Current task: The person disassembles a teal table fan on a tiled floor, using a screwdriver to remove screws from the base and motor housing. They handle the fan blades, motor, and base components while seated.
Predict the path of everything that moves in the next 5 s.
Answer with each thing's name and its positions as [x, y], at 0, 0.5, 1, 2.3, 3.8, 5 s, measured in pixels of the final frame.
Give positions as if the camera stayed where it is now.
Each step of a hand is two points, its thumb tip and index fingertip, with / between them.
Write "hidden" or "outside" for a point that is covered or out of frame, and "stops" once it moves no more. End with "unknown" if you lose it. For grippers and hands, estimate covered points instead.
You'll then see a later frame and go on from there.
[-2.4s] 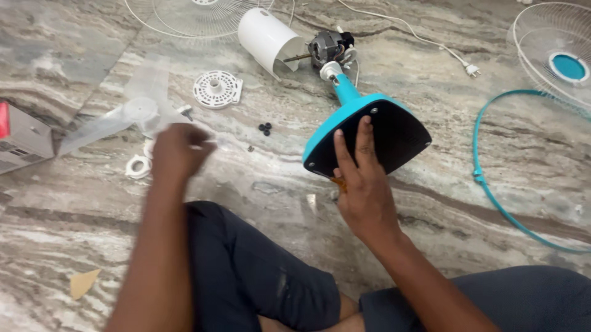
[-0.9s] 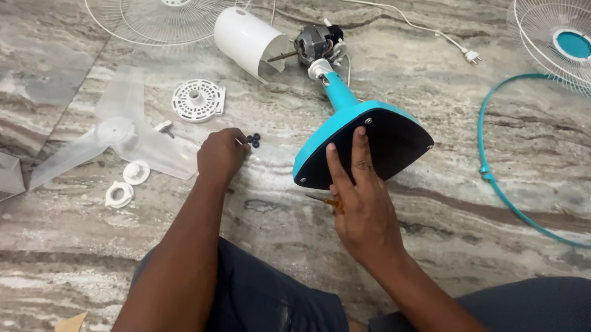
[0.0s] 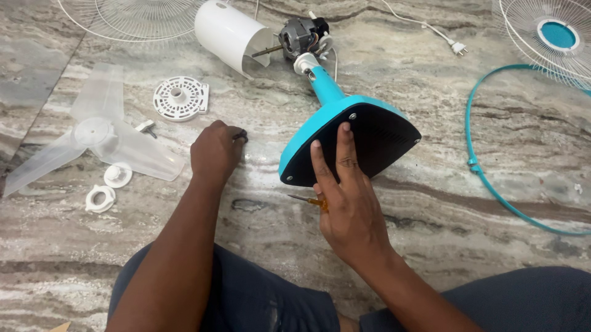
small metal screw: [228, 133] [230, 129] hidden [224, 164] stops
left hand: [242, 141]/[241, 134] [239, 127]/[237, 122] [262, 194]/[275, 159] [281, 184]/[277, 153] [292, 181]/[291, 144] [293, 183]/[293, 145]
right hand: [327, 187]/[314, 142] [327, 187]/[313, 140] [317, 189]/[312, 146] [326, 228]/[319, 216] [321, 222]/[322, 220] [321, 219]/[310, 217]

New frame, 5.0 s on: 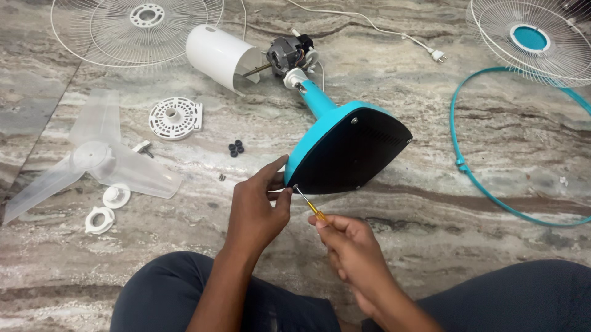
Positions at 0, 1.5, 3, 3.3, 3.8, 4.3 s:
yellow-handled screwdriver: [316, 211] [312, 206] [328, 211] [324, 209] [324, 218] [324, 218]
right hand: [319, 226]/[308, 224] [316, 225]/[317, 206] [317, 215]/[326, 197] [336, 209]/[327, 209] [327, 227]/[326, 210] [322, 224]/[327, 207]

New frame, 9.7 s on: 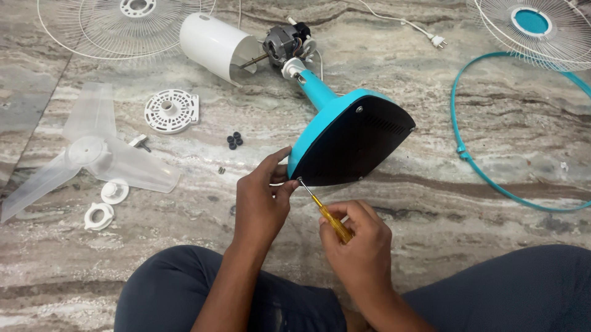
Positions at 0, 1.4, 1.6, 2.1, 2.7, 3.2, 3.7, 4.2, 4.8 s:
yellow-handled screwdriver: [326, 213] [318, 202] [325, 208] [321, 204] [329, 207] [327, 211] [321, 203] [321, 209] [319, 202]
right hand: [325, 220]/[330, 207] [324, 211]/[324, 211] [318, 221]/[332, 200] [324, 214]/[327, 204] [326, 218]/[335, 202] [324, 218]/[332, 205] [330, 210]/[333, 209] [323, 224]/[325, 205] [328, 214]/[312, 213]

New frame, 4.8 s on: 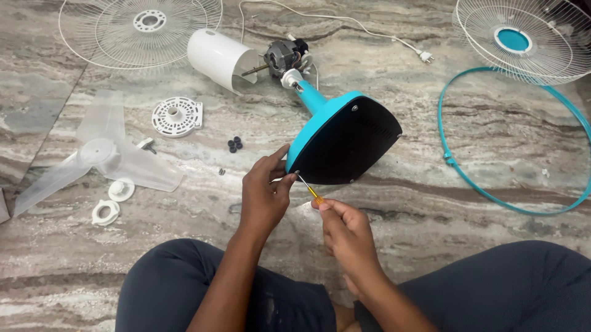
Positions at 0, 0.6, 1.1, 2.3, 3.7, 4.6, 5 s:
yellow-handled screwdriver: [316, 196] [315, 170] [325, 168] [314, 181] [323, 169] stops
teal fan base with motor: [337, 127] [333, 111] [340, 108] [337, 111] [335, 104] stops
left hand: [293, 177]/[289, 143] [291, 153]/[285, 126] [297, 151]/[290, 138] [293, 156]/[286, 142] [293, 148]/[285, 135] stops
right hand: [323, 207]/[309, 207] [318, 175]/[309, 179] [323, 171]/[322, 168] [314, 196]/[311, 188] [330, 180]/[330, 174] [326, 175]/[322, 180] [327, 175]/[323, 180]

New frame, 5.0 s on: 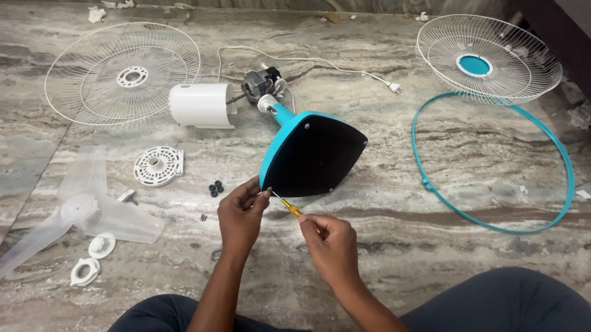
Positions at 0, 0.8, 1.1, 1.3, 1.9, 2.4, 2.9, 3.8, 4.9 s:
right hand: [301, 217]/[300, 221] [299, 219]/[299, 218] [296, 221]/[297, 216] [296, 220]/[296, 215] [290, 228]/[293, 217] [292, 221]/[300, 204] [302, 225]/[294, 208] [302, 216]/[297, 206] [295, 218]/[301, 201]

